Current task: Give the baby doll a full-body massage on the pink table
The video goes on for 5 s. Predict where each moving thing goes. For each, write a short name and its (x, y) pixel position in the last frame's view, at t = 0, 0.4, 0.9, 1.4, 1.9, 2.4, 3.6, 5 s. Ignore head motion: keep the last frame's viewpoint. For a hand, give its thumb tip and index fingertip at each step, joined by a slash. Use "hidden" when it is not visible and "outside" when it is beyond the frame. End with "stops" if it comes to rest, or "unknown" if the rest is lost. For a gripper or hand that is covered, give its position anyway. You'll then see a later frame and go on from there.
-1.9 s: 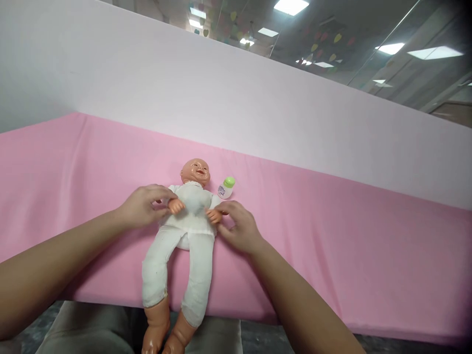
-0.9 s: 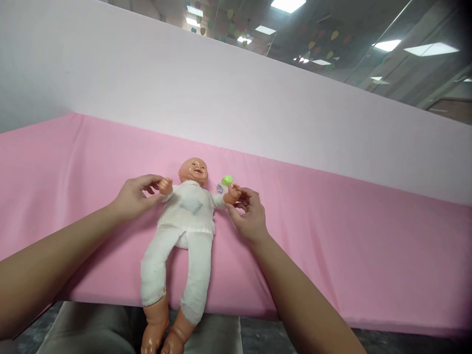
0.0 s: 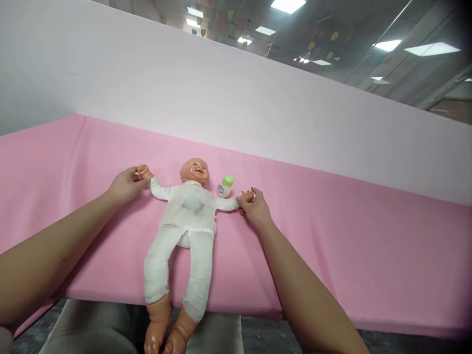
left hand: (151, 181)/(149, 175) (175, 209)/(182, 201) (153, 182)/(146, 177) (159, 194)/(159, 180) (164, 253)/(191, 227) (169, 214)/(180, 203) (171, 206)/(178, 207) (174, 218)/(177, 218)
right hand: (238, 197)/(251, 188) (214, 213)/(212, 204) (239, 195)/(250, 183) (236, 198)/(244, 193) (238, 195)/(248, 192) (210, 199)/(207, 189) (207, 203)/(202, 193) (231, 192)/(243, 179)

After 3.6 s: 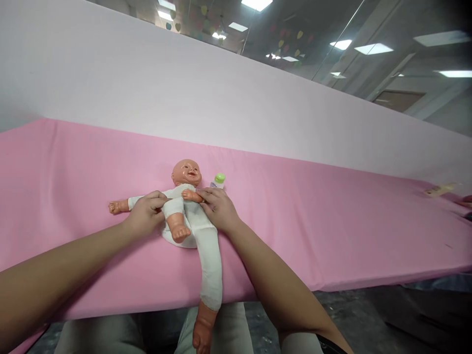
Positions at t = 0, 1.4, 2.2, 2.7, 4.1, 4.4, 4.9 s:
left hand: (168, 210)/(175, 210) (174, 221)/(177, 221) (166, 213)/(167, 216) (176, 244)/(181, 241) (177, 241)/(178, 242) (164, 213)/(168, 217) (169, 221)/(175, 221)
right hand: (203, 202)/(196, 193) (224, 189)/(234, 175) (204, 201)/(200, 192) (228, 195)/(240, 184) (229, 196)/(231, 190) (224, 191)/(230, 176) (221, 192)/(223, 177)

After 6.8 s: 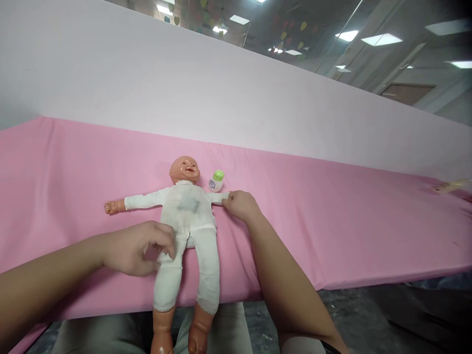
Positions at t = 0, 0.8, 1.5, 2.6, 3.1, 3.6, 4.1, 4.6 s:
baby doll in white outfit: (186, 211) (173, 206) stops
left hand: (159, 263)/(173, 262) (164, 204)/(156, 189) (146, 185)/(138, 167) (156, 196)/(155, 173) (161, 197)/(163, 183) (146, 185)/(140, 166) (169, 213)/(175, 191) (135, 178)/(129, 170)
right hand: (223, 202)/(228, 207) (183, 260)/(163, 238) (206, 209)/(215, 189) (185, 268)/(180, 250) (191, 238)/(184, 223) (177, 302)/(172, 283) (197, 219)/(188, 201) (180, 297)/(171, 289)

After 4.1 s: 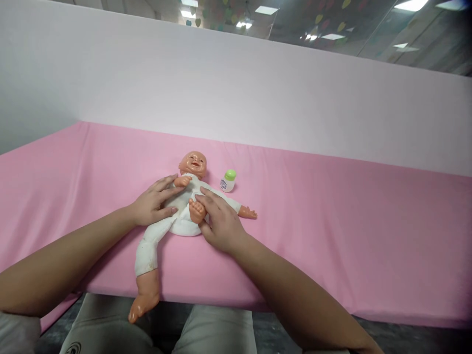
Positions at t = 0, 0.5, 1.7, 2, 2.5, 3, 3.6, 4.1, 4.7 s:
left hand: (177, 208)/(184, 188) (149, 174)/(145, 166) (157, 179)/(153, 166) (172, 202)/(180, 181) (167, 188)/(169, 171) (164, 187)/(163, 169) (170, 194)/(170, 176) unknown
right hand: (202, 217)/(194, 198) (179, 290)/(172, 281) (179, 288)/(175, 275) (197, 238)/(190, 218) (188, 248)/(184, 231) (186, 275)/(182, 261) (190, 239)/(182, 225) (182, 279)/(174, 267) (193, 237)/(185, 220)

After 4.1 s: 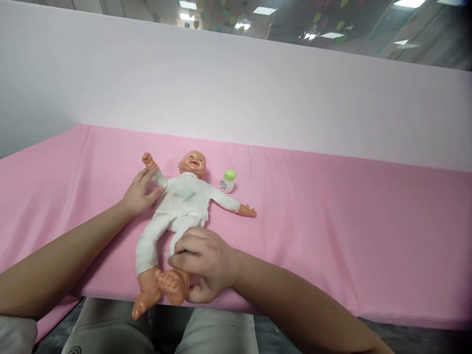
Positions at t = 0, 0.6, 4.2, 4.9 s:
right hand: (180, 282)/(172, 269) (192, 238)/(183, 221) (198, 216)/(200, 197) (196, 215)/(202, 193)

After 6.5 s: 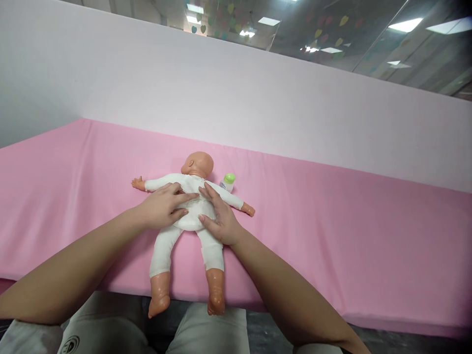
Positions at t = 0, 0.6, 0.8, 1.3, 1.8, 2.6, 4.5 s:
right hand: (198, 215)/(204, 183) (198, 227)/(192, 229) (199, 217)/(195, 218) (199, 216)/(194, 216) (197, 214)/(194, 206) (194, 213)/(195, 195) (226, 198)/(191, 196)

